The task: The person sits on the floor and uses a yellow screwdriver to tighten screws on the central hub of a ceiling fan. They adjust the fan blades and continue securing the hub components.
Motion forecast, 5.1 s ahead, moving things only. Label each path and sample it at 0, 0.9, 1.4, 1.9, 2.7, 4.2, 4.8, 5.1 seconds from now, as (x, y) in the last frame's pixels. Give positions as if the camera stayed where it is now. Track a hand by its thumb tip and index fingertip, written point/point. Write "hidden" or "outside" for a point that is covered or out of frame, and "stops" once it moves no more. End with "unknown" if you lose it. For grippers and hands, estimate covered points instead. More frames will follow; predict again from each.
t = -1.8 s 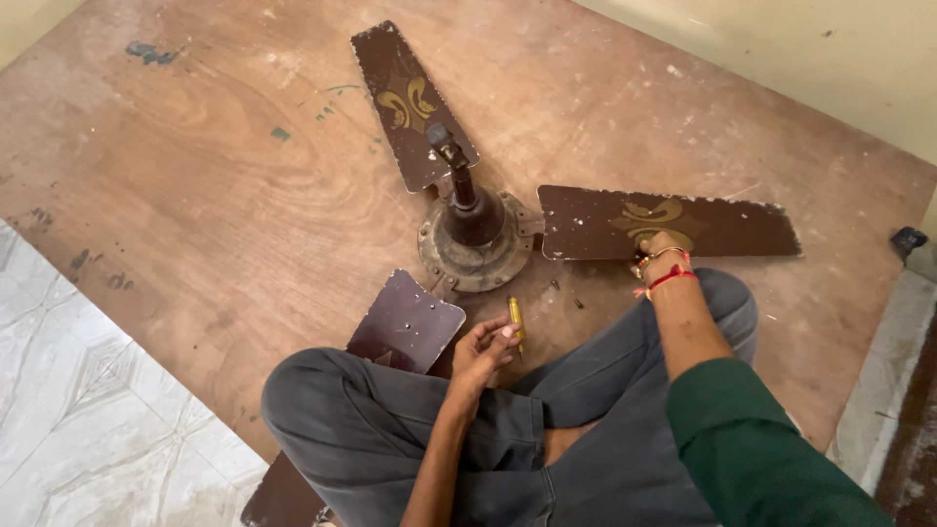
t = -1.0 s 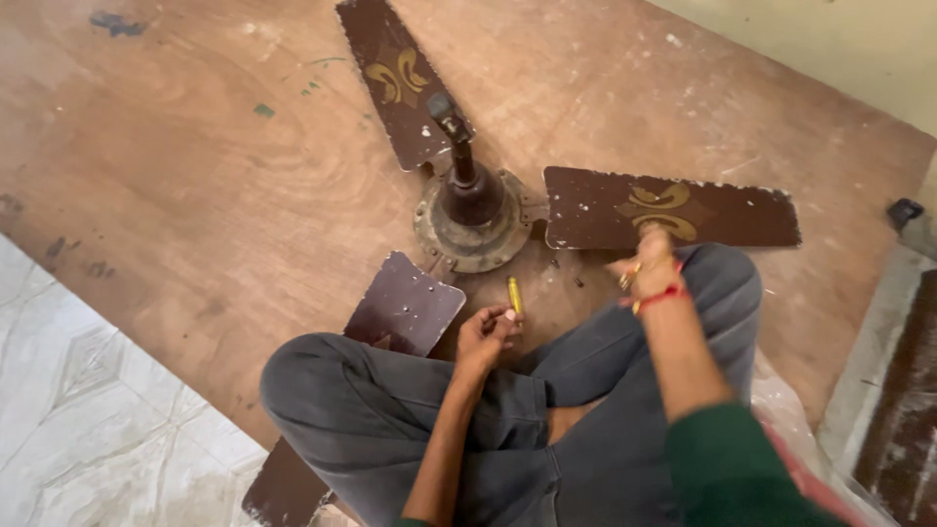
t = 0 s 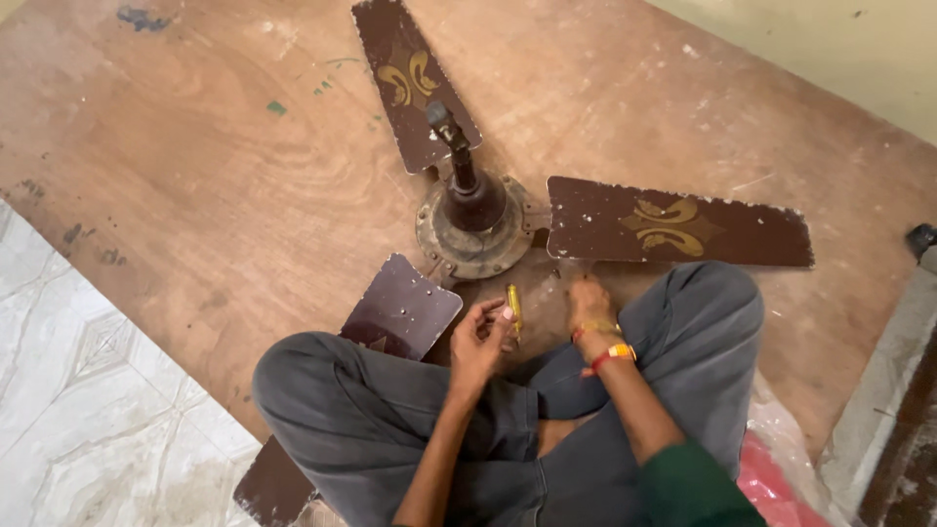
left hand: (507, 314)/(505, 302) (573, 268)/(585, 279) (574, 268)/(586, 278) (575, 266)/(585, 277) (576, 303)/(577, 299) (445, 351)/(399, 253) stops
right hand: (578, 290)/(573, 277) (604, 341)/(588, 328) (600, 336)/(583, 322) (586, 298)/(577, 286) (585, 275)/(581, 261) (536, 242)/(532, 235) (532, 240)/(533, 227) (522, 233)/(529, 231)

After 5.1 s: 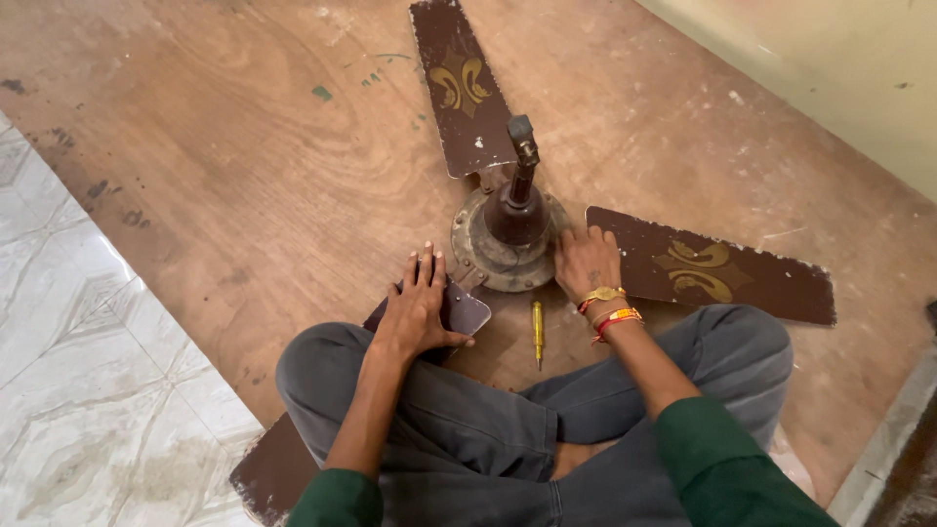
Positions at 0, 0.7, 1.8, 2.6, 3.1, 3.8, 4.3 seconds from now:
right hand: (558, 246)/(565, 245) (559, 250)/(574, 246) (584, 311)/(581, 311) (570, 230)/(573, 221) (576, 240)/(568, 230) (575, 228)/(569, 222) (568, 237)/(573, 229)

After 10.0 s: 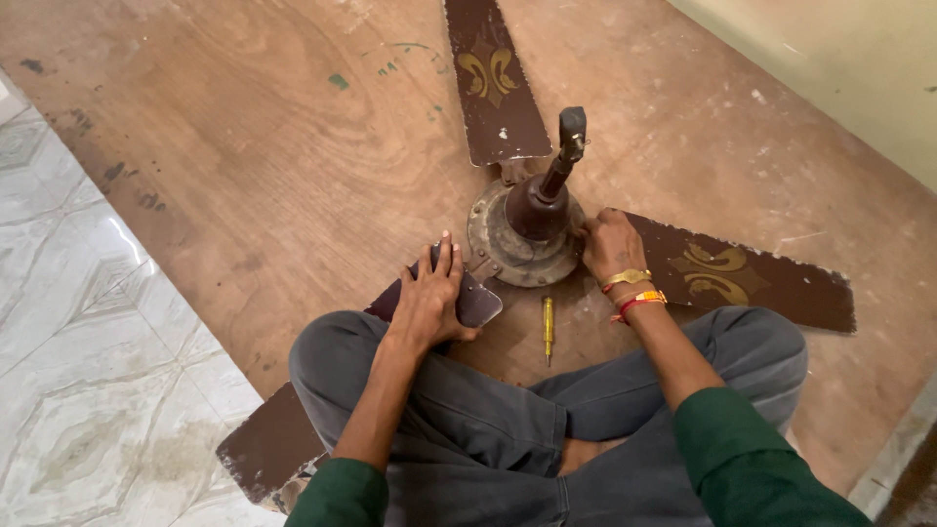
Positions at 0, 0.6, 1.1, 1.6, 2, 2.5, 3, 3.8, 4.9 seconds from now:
right hand: (588, 236)/(586, 230) (575, 222)/(587, 234) (592, 236)/(599, 227) (588, 235)/(582, 227) (584, 229)/(583, 225) (587, 236)/(589, 229) stops

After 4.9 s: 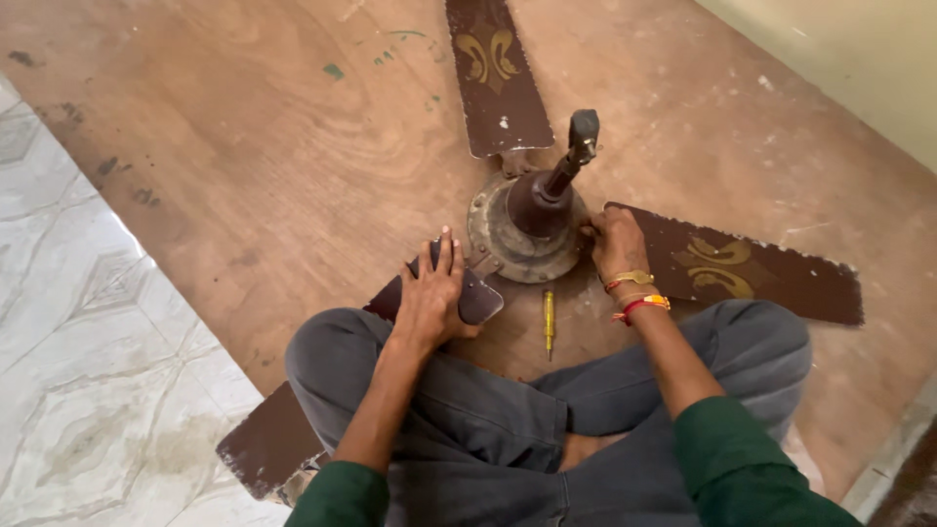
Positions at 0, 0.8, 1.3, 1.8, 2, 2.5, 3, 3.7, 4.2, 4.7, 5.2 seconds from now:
right hand: (594, 229)/(592, 226) (582, 225)/(593, 226) (581, 215)/(593, 223) (579, 208)/(601, 236) (591, 204)/(602, 230) (573, 278)/(587, 294) (582, 250)/(595, 249) (585, 226)/(589, 225) stops

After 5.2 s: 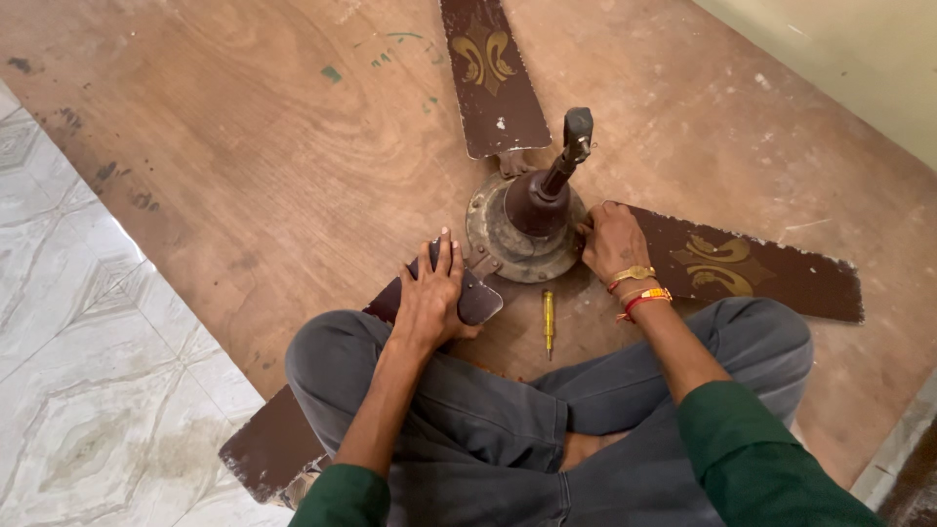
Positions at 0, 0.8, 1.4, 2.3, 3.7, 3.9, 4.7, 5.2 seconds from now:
brown fan blade with gold motif: (725, 263) (726, 262) (726, 262) (722, 262) (721, 290) stops
right hand: (584, 228)/(591, 224) (579, 212)/(589, 221) (595, 201)/(608, 234) (584, 227)/(587, 225) (585, 232)/(594, 227) (583, 233)/(594, 227) (576, 248)/(583, 261) (538, 325)/(546, 293)

